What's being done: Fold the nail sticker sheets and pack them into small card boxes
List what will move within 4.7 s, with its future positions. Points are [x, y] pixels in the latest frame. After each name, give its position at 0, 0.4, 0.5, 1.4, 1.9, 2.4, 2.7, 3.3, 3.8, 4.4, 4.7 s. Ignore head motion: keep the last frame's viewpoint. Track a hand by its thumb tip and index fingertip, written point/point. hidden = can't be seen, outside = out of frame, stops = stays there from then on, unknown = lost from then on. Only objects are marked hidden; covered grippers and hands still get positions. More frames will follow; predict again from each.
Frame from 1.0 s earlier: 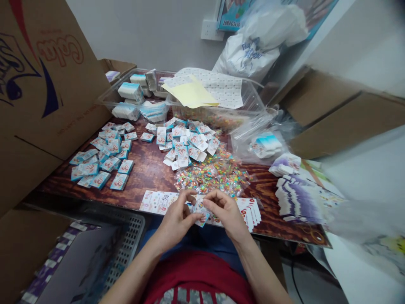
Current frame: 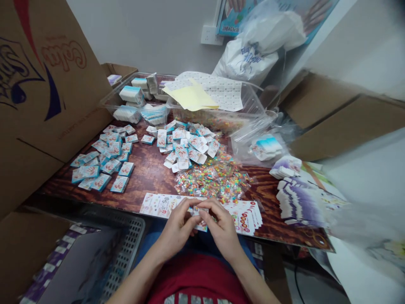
small blue and white card box: [197, 217] [112, 162] hidden hidden hidden hidden hidden hidden hidden hidden hidden
nail sticker sheet: hidden [191, 210] [191, 210] [193, 208] [194, 200] [194, 200] [207, 224] [205, 222] [198, 219] [204, 219] [200, 213]
left hand: [202, 216]/[203, 203] [122, 161]/[114, 150] [109, 162]/[97, 148] [183, 201]/[187, 200] [182, 202]/[186, 192] [194, 212]/[193, 196] [195, 229]/[208, 230] [195, 206]/[191, 220] [193, 203]/[196, 209] [196, 207]/[198, 211] [191, 203]/[192, 210]
right hand: [200, 211]/[195, 211] [212, 206]/[209, 209] [211, 207]/[208, 212] [200, 211]/[205, 215] [205, 201]/[206, 211] [200, 207]/[204, 217] [217, 211]/[211, 214] [212, 210]/[209, 220] [202, 215]/[203, 218] [206, 213]/[213, 222] [205, 213]/[208, 210]

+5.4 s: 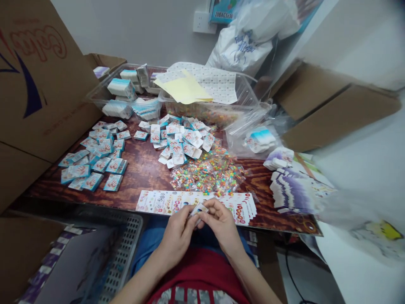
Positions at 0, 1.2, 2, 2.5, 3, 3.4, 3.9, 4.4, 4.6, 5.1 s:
small blue and white card box: hidden hidden hidden hidden [147, 134] [146, 138] [151, 131] [178, 203] [180, 203] [185, 206]
nail sticker sheet: [199, 211] [193, 209] [204, 178] [188, 124] [179, 128] [197, 135] [192, 188] [193, 198] [196, 203] [194, 205]
small clear packet of colorful candy: hidden [198, 208] [209, 177] [205, 161] [202, 146] [199, 135] [195, 187] [198, 197] [202, 203] [197, 206]
left hand: [199, 215]/[203, 216] [200, 216]/[195, 213] [139, 135]/[144, 132] [145, 125]/[145, 125] [154, 136]/[157, 138] [142, 140]/[145, 140] [158, 131]/[155, 129] [186, 210]/[180, 196] [185, 212]/[181, 196] [182, 213]/[186, 200]
right hand: [198, 211]/[202, 212] [197, 200]/[201, 208] [207, 173]/[210, 180] [187, 123]/[193, 126] [176, 126]/[182, 128] [198, 130]/[202, 136] [194, 182]/[197, 185] [199, 196]/[205, 198] [201, 202]/[209, 203] [190, 207]/[199, 208]

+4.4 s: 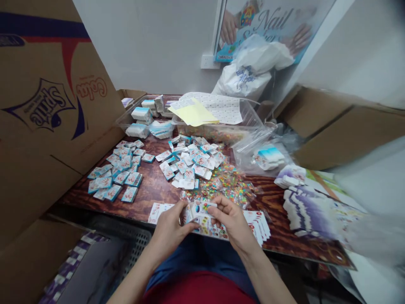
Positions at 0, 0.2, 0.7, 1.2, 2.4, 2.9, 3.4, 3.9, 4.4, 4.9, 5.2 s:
small blue and white card box: [188, 215] [190, 215] [195, 219] [200, 222] [209, 218] [209, 225] [210, 229] [192, 219] hidden hidden hidden
nail sticker sheet: [202, 209] [205, 214] [204, 218] [208, 223] hidden hidden hidden hidden hidden hidden hidden
small clear packet of colorful candy: [207, 208] [211, 214] [207, 219] hidden hidden hidden hidden hidden hidden hidden hidden
left hand: [196, 222]/[190, 208] [195, 224]/[191, 208] [192, 226]/[195, 213] [194, 226]/[201, 214] [209, 219]/[208, 204] [210, 228]/[209, 214] [211, 231]/[208, 213] [194, 217]/[196, 210] [164, 194]/[166, 188] [192, 229]/[193, 214] [191, 222]/[194, 210]
right hand: [207, 206]/[213, 209] [210, 213]/[218, 215] [200, 219]/[208, 221] [208, 219]/[216, 228] [214, 208]/[219, 206] [214, 215]/[210, 209] [211, 216]/[216, 220] [215, 219]/[212, 218] [218, 217]/[216, 222] [209, 222]/[210, 219] [207, 213]/[211, 220]

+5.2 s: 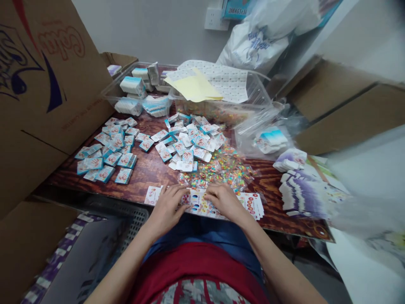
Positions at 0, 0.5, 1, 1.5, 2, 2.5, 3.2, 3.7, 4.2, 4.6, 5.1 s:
small blue and white card box: hidden hidden hidden hidden hidden hidden [179, 149] [191, 193] [190, 212] [191, 212] [195, 209]
nail sticker sheet: [197, 201] [196, 192] [212, 234] [203, 209] [185, 201] [190, 193] [205, 215] [207, 188] [205, 204] [206, 208] hidden
small clear packet of colorful candy: hidden hidden hidden hidden [199, 185] [194, 196] [209, 215] [212, 189] [211, 203] [211, 210] hidden
left hand: [187, 204]/[191, 192] [190, 204]/[188, 184] [192, 216]/[209, 230] [198, 198]/[201, 210] [191, 199]/[192, 210] [196, 193]/[192, 200] [177, 160]/[192, 155] [196, 201]/[195, 198] [195, 213]/[197, 212] [196, 211]/[197, 211] [198, 205]/[199, 209]
right hand: [204, 196]/[208, 202] [215, 196]/[216, 206] [225, 211]/[219, 219] [209, 203]/[210, 212] [196, 185]/[195, 190] [197, 190]/[201, 194] [208, 209]/[210, 209] [218, 185]/[218, 185] [210, 199]/[216, 199] [212, 207]/[216, 209] [204, 203]/[209, 206]

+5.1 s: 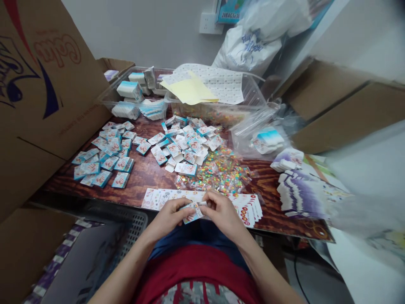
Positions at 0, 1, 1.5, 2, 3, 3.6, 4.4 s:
small blue and white card box: [192, 213] [200, 198] [199, 210] [198, 214] hidden hidden hidden
nail sticker sheet: hidden hidden hidden hidden [193, 194] [204, 197] [199, 203]
left hand: [195, 209]/[196, 212] [200, 200]/[200, 188] [202, 211]/[196, 194] [201, 214]/[199, 197] [178, 191]/[183, 181] [191, 207]/[205, 204] [203, 206]/[206, 216]
right hand: [201, 206]/[205, 209] [204, 192]/[205, 194] [201, 197]/[201, 199] [203, 205]/[200, 211] [208, 195]/[209, 202] [215, 195]/[207, 197] [199, 205]/[199, 215]

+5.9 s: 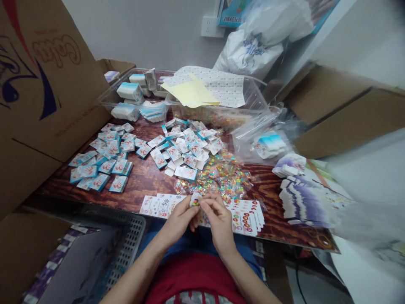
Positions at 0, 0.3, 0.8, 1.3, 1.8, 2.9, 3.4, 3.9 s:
small blue and white card box: [185, 173] [185, 173] [188, 170] [186, 196] [186, 204] [199, 208] [202, 197] [201, 211]
nail sticker sheet: [196, 201] [199, 209] [206, 213] [204, 197] [203, 202] hidden hidden hidden
small clear packet of colorful candy: [197, 203] [201, 216] [208, 214] [207, 198] [207, 203] hidden hidden hidden
left hand: [201, 207]/[200, 208] [203, 216]/[203, 223] [188, 181]/[199, 170] [186, 205]/[183, 188] [185, 211]/[189, 193] [195, 214]/[201, 197] [199, 201]/[193, 188] [202, 215]/[200, 199]
right hand: [203, 202]/[198, 208] [200, 212]/[198, 210] [209, 210]/[216, 215] [206, 193]/[214, 199] [207, 200]/[213, 203] [206, 207]/[207, 213] [208, 193]/[210, 186] [206, 202]/[205, 206]

